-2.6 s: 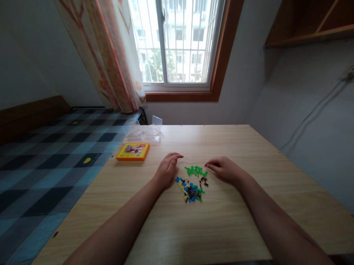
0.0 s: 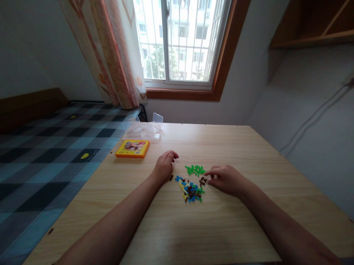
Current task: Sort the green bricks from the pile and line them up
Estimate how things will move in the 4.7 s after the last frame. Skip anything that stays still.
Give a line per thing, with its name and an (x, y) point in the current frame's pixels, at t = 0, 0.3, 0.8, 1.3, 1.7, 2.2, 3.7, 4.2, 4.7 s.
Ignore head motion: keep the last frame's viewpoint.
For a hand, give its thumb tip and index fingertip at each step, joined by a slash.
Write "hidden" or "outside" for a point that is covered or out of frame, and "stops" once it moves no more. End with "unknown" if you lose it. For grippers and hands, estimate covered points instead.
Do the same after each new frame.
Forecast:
right hand: (209, 181)/(203, 178) (201, 183)/(199, 183) (206, 181)/(202, 181) (205, 179)/(201, 181) (202, 182)/(198, 183) (205, 192)/(200, 193) (207, 192)/(202, 193) (206, 191)/(205, 194) (206, 187)/(206, 189)

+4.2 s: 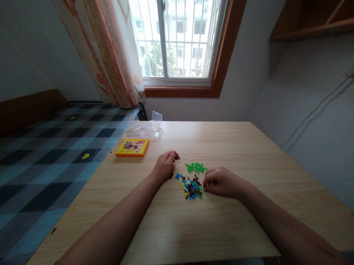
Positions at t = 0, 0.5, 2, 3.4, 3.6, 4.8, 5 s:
right hand: (207, 188)/(205, 191) (206, 184)/(206, 187) (203, 198)/(206, 195) (205, 192)/(202, 195) (205, 192)/(201, 195) (215, 184)/(206, 189) (212, 185)/(204, 189)

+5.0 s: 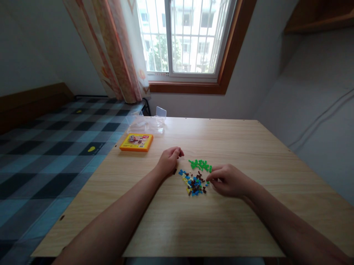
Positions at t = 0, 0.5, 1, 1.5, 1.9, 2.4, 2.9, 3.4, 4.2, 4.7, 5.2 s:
small green brick: (208, 182) (208, 181) (211, 163) hidden hidden hidden hidden hidden hidden hidden hidden
right hand: (215, 182)/(207, 185) (211, 180)/(208, 184) (213, 164)/(210, 164) (214, 171)/(211, 173) (208, 180)/(204, 183) (206, 185)/(200, 186) (201, 183)/(197, 184) (204, 180)/(200, 183) (211, 167)/(207, 168) (204, 180)/(196, 181) (206, 179)/(200, 181)

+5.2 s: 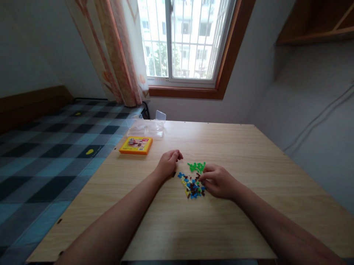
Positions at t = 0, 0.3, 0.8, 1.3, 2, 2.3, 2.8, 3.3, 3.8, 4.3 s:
right hand: (205, 182)/(199, 184) (202, 183)/(199, 185) (201, 183)/(200, 185) (202, 181)/(199, 183) (206, 173)/(203, 175) (202, 176)/(197, 176) (201, 176)/(197, 177) (206, 182)/(202, 183) (206, 192)/(205, 193) (204, 189)/(202, 192)

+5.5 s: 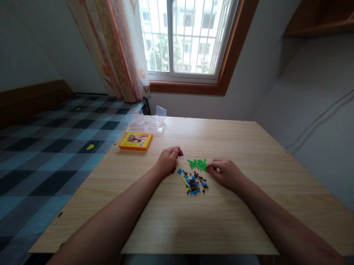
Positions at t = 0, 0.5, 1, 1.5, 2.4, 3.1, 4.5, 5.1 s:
small green brick: hidden hidden hidden hidden hidden (198, 189) (211, 171) hidden
left hand: (179, 148)/(182, 157) (179, 149)/(182, 157) (179, 148)/(182, 156) (179, 148)/(182, 157) (179, 148)/(182, 157) (180, 149)/(182, 157) (182, 152)/(182, 159) (194, 185)/(187, 181)
right hand: (209, 168)/(206, 170) (204, 181)/(203, 185) (201, 185)/(198, 186) (209, 169)/(207, 171) (206, 190)/(198, 194) (201, 193)/(197, 191) (213, 173)/(211, 174) (204, 182)/(202, 184)

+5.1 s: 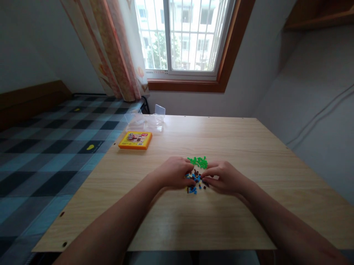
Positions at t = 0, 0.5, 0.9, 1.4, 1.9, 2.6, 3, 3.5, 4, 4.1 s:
left hand: (194, 183)/(187, 178) (186, 169)/(178, 168) (189, 177)/(181, 175) (183, 162)/(173, 166) (178, 163)/(170, 167) (179, 156)/(172, 161) (187, 169)/(178, 169) (188, 165)/(181, 169) (189, 168)/(180, 169) (189, 167)/(180, 169)
right hand: (205, 179)/(202, 181) (201, 184)/(193, 183) (201, 181)/(194, 178) (200, 183)/(194, 182) (202, 172)/(195, 171) (200, 171)/(198, 172) (198, 175)/(196, 176) (199, 174)/(196, 175) (198, 172)/(197, 174) (200, 172)/(199, 175)

